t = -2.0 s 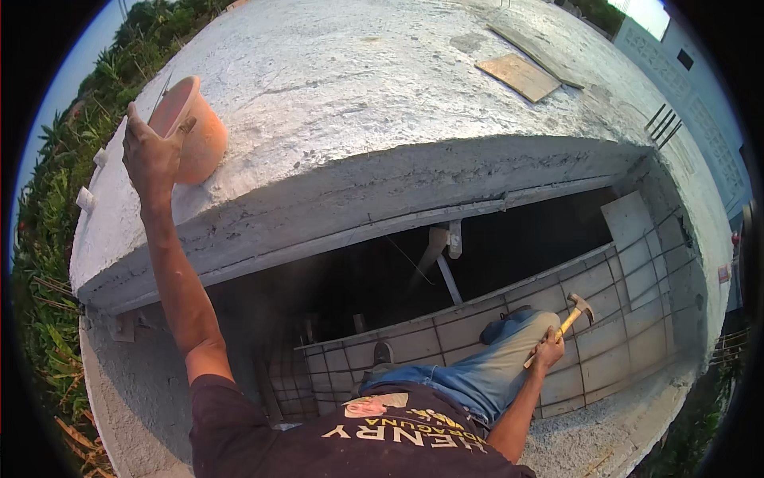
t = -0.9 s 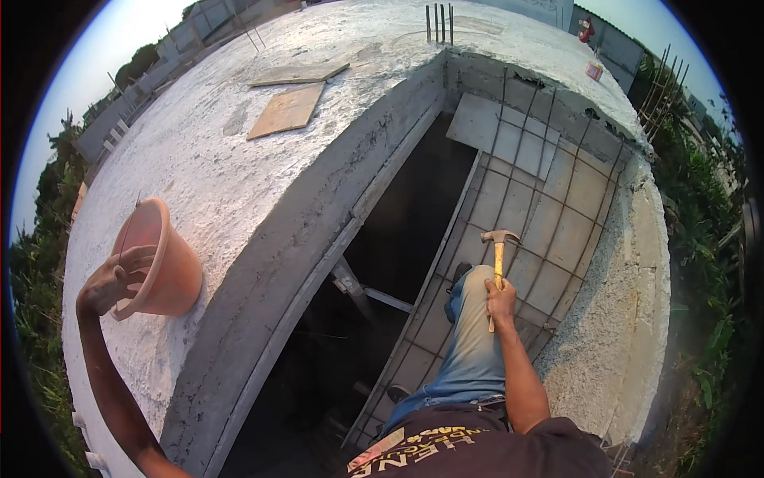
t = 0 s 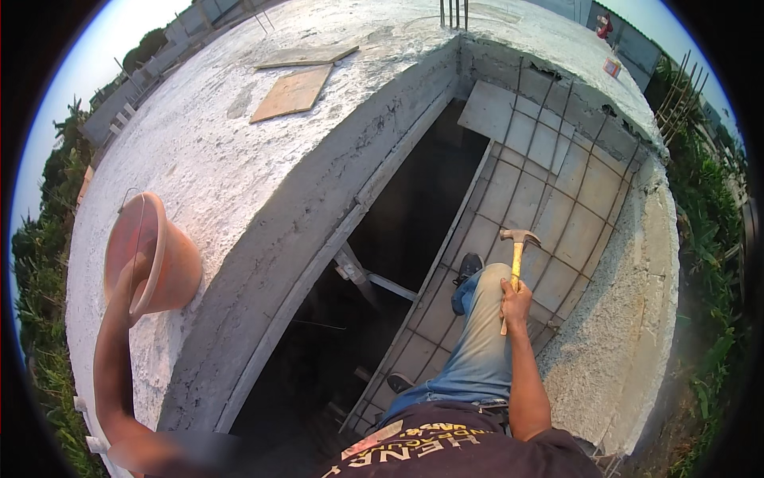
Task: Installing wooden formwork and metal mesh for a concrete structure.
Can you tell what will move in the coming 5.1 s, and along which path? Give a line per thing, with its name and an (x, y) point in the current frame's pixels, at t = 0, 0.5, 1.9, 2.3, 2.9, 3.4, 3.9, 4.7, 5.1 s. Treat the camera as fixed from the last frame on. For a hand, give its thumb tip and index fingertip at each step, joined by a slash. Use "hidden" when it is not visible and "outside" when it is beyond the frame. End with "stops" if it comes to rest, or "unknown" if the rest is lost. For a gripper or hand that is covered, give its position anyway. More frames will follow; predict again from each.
claw hammer with yellow handle: (517, 259) (512, 260) (557, 270) (517, 212) (436, 209) (422, 217) (427, 218) (405, 193) (408, 192)
steel nail: hidden hidden (365, 329) (406, 297) (437, 251) (439, 246) stops
left hand: (146, 234)/(144, 237) (119, 249)/(117, 248) (373, 331)/(378, 326) (416, 292)/(417, 292) (439, 249)/(439, 248) (442, 247)/(443, 246) (446, 248)/(445, 245) (440, 271)/(440, 269) (439, 269)/(440, 266)
right hand: (504, 280)/(506, 288) (501, 280)/(503, 287) (546, 291)/(549, 304) (527, 235)/(533, 241) (450, 204)/(458, 204) (436, 211)/(442, 211) (436, 210)/(440, 209) (419, 197)/(423, 198) (420, 189)/(423, 193)

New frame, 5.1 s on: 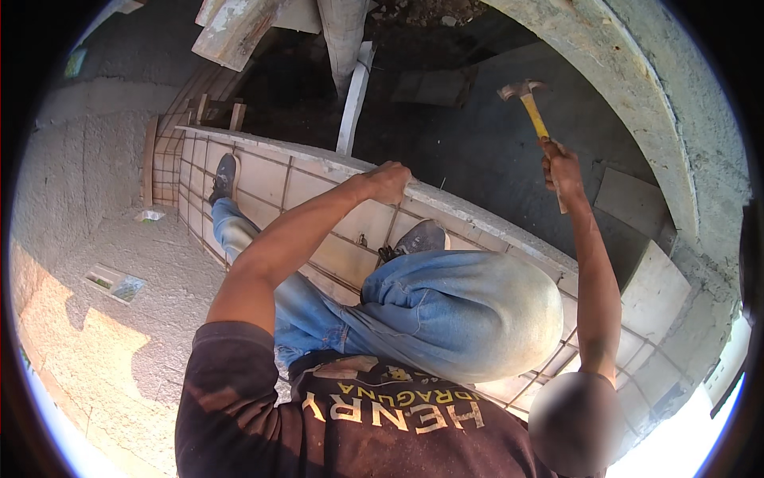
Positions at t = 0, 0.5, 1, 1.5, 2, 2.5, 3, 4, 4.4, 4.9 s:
claw hammer with yellow handle: (536, 119) (552, 113) (561, 106) (561, 116) (521, 134) (479, 179) (476, 183) (501, 132) (479, 176) (504, 168)
right hand: (545, 145)/(537, 148) (547, 141)/(539, 144) (552, 138)/(545, 143) (544, 147)/(539, 158) (523, 159)/(528, 173) (510, 179)/(520, 192) (504, 174)/(520, 188) (528, 135)/(540, 156) (511, 169)/(526, 186) (521, 175)/(537, 192)

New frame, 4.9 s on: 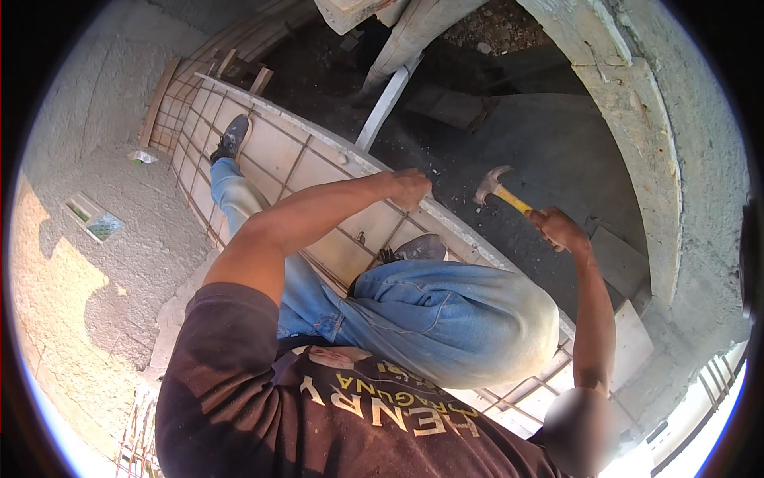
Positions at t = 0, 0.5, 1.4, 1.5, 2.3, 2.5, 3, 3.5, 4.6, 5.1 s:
claw hammer with yellow handle: (513, 201) (574, 259) outside outside (513, 454) (505, 451) (510, 440) (492, 406) (513, 362) (505, 365)
small pale concrete chip: (341, 158) (341, 158) hidden hidden hidden hidden (264, 205) (415, 200) hidden hidden
left hand: (411, 198)/(414, 195) (412, 204)/(420, 197) (234, 164)/(236, 157) (237, 163)/(240, 155) (330, 170)/(342, 142) (319, 180)/(335, 148) (256, 203)/(260, 201) (347, 204)/(377, 175) unknown
right hand: (527, 211)/(537, 229) (562, 282)/(554, 298) outside outside (494, 459)/(465, 456) (483, 460)/(453, 455) (507, 436)/(468, 429) (529, 405)/(515, 395) (546, 351)/(531, 350) (544, 356)/(527, 351)

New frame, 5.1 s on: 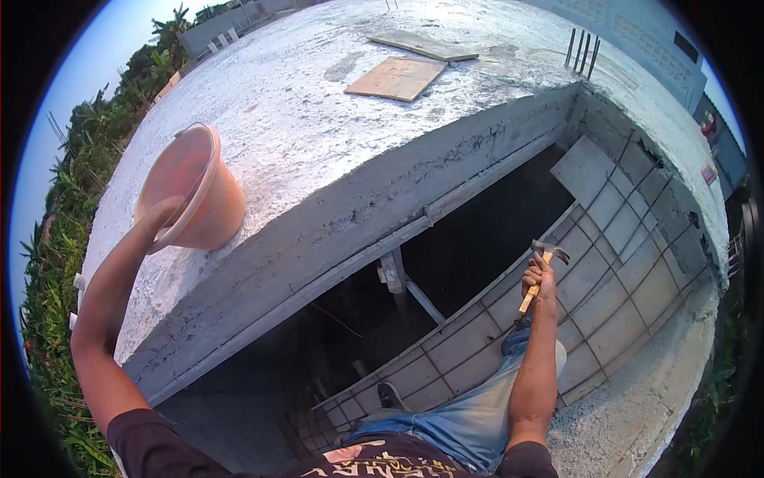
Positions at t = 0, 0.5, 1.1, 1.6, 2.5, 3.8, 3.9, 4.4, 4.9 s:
claw hammer with yellow handle: (541, 270) (540, 270) (532, 274) (519, 267) (665, 477) outside outside outside outside
steel nail: hidden (192, 184) (185, 176) (244, 151) (366, 122) (353, 125) (348, 125) (327, 137) (321, 146)
left hand: (131, 318)/(135, 313) (206, 179)/(200, 189) (177, 178)/(179, 182) unknown
right hand: (539, 250)/(535, 259) (538, 249)/(534, 258) (528, 251)/(529, 264) (507, 262)/(506, 274) (654, 477)/outside outside outside outside outside

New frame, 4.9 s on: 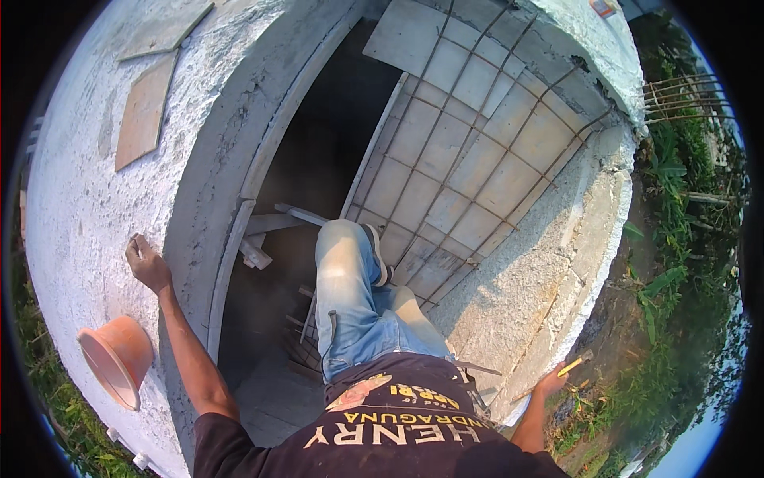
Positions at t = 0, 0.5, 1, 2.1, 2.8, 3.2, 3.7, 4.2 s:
claw hammer with yellow handle: (569, 367) (607, 351) (503, 186) (515, 89) (391, 35) (385, 69) (385, 82) (375, 80)
steel nail: (134, 243) (134, 243) (135, 239) (124, 224) (243, 161) (348, 135) (375, 110) (370, 104)
left hand: (137, 237)/(136, 236) (136, 238)/(134, 238) (139, 238)/(139, 246) (153, 233)/(151, 239) (286, 189)/(291, 196) (362, 143)/(364, 144) (385, 121)/(385, 120) (381, 115)/(382, 118)
right hand: (563, 361)/(561, 369) (600, 341)/(597, 349) (507, 199)/(521, 203) (529, 106)/(558, 119) (400, 30)/(413, 27) (393, 67)/(401, 68) (389, 82)/(394, 82) (381, 80)/(382, 81)

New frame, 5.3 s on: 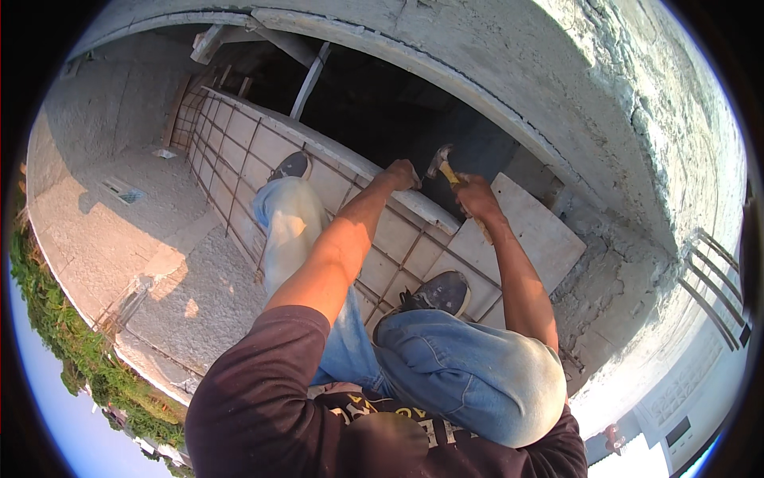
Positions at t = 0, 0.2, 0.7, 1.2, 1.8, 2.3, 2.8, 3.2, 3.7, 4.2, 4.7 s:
claw hammer with yellow handle: (450, 176) (475, 152) (452, 173) (450, 170) (452, 165) (459, 172) (490, 144) (479, 161) (445, 168) (489, 142) (441, 183)
left hand: (416, 185)/(410, 179) (393, 181)/(398, 172) (383, 182)/(390, 177) (379, 187)/(387, 181) (380, 184)/(387, 177) (379, 180)/(386, 174) (387, 183)/(397, 177) (385, 186)/(396, 180) (376, 179)/(386, 174) (383, 181)/(392, 176) (380, 185)/(388, 179)
right hand: (456, 183)/(455, 181) (469, 167)/(470, 157) (463, 172)/(463, 171) (459, 177)/(457, 180) (461, 170)/(461, 169) (464, 174)/(461, 177) (474, 166)/(475, 167) (472, 172)/(475, 161) (454, 175)/(455, 173) (473, 168)/(476, 164) (455, 187)/(456, 179)

